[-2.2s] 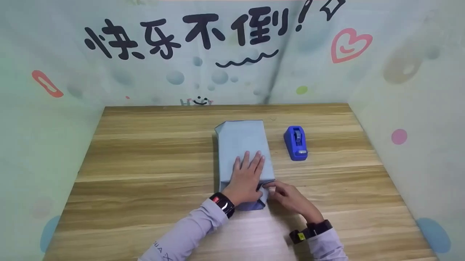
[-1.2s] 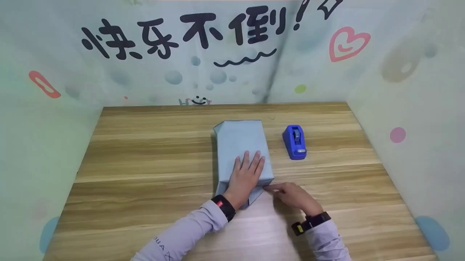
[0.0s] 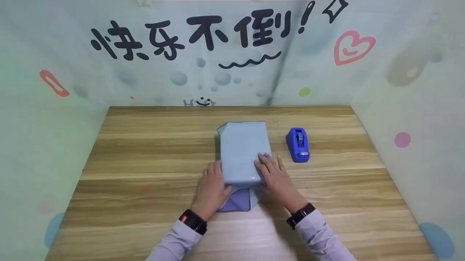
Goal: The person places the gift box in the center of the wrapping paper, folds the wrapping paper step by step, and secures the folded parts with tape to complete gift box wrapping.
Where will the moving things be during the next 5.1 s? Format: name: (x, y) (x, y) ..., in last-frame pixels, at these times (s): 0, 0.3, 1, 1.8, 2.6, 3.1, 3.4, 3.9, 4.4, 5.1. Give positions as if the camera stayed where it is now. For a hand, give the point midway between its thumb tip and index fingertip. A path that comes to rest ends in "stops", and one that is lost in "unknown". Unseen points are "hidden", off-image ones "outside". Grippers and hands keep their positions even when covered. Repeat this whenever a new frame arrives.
left hand: (225, 169) (225, 184) (232, 192) (227, 187) (237, 194) (236, 187) (236, 180) (226, 170) (229, 170) (239, 167)
right hand: (256, 169) (256, 170) (247, 182) (248, 183) (250, 183) (249, 186) (248, 179) (248, 178) (247, 191) (246, 181)

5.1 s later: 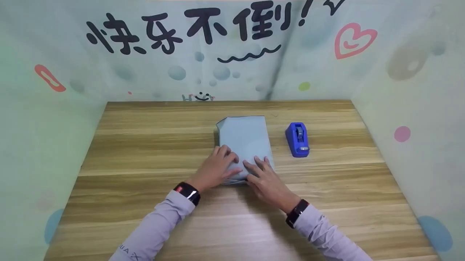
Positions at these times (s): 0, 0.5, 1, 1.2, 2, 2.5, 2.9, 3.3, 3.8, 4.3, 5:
gift box in light blue wrapping paper: (244, 149) (244, 149) (244, 149) (245, 149) (246, 157) stops
strip of clear tape: hidden hidden hidden hidden hidden (303, 138) (304, 146) (304, 150) (305, 151) (306, 152) (298, 150)
left hand: (239, 163) (242, 165) (241, 164) (242, 164) (243, 175) stops
right hand: (246, 176) (249, 167) (261, 155) (297, 141) (299, 141) (303, 135) (308, 136) (308, 143) (307, 143) (306, 146) (296, 145)

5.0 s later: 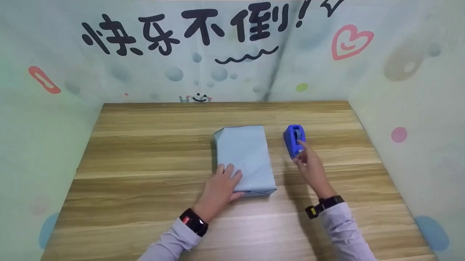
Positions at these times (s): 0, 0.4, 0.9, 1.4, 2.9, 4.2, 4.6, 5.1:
gift box in light blue wrapping paper: (244, 160) (243, 161) (244, 161) (244, 161) (251, 176) (250, 181) stops
strip of clear tape: (296, 151) (246, 183) hidden hidden hidden hidden hidden hidden
left hand: (240, 178) (241, 177) (239, 178) (240, 178) (219, 173) (222, 160) (220, 162) (223, 169)
right hand: (294, 146) (246, 179) (242, 179) (244, 176) (272, 177) (282, 161) stops

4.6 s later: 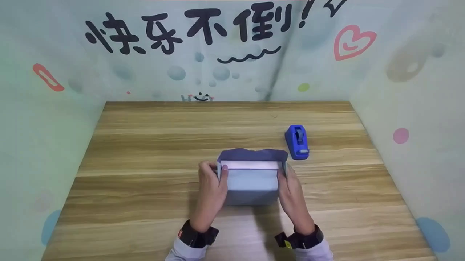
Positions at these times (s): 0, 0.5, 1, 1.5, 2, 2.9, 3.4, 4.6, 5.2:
left hand: (221, 161) (225, 168) (227, 170) (229, 168) (223, 164) (232, 157) (227, 154) (238, 181) (238, 182)
right hand: (280, 159) (281, 159) (278, 155) (277, 156) (273, 166) (267, 160) (269, 163) (281, 169) (302, 144)

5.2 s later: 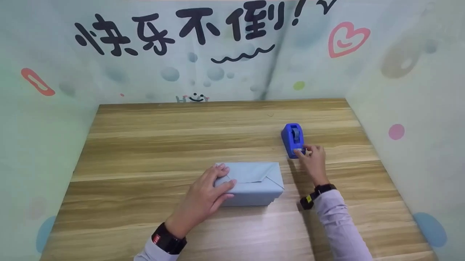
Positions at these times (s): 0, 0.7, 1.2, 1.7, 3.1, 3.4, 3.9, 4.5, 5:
strip of clear tape: hidden (297, 142) (298, 148) (301, 152) (284, 146) (244, 167) (242, 174) (243, 178) (245, 180)
right hand: (298, 143) (297, 137) (308, 136) (306, 144) (282, 135) (243, 148) (235, 160) (233, 162) (239, 159)

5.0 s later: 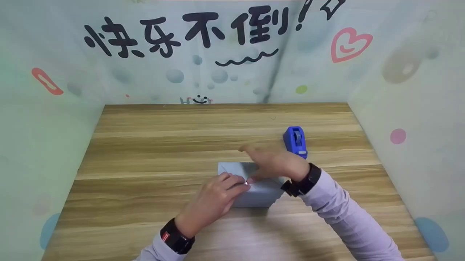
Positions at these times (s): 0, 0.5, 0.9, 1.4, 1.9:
gift box in light blue wrapping paper: (249, 184) (249, 184) (249, 184) (247, 181) (237, 189)
strip of clear tape: (247, 181) (250, 180) (249, 180) (249, 196) (250, 210)
left hand: (243, 185) (242, 184) (240, 183) (226, 173) (221, 185)
right hand: (242, 160) (251, 159) (258, 176) (255, 167) (263, 177)

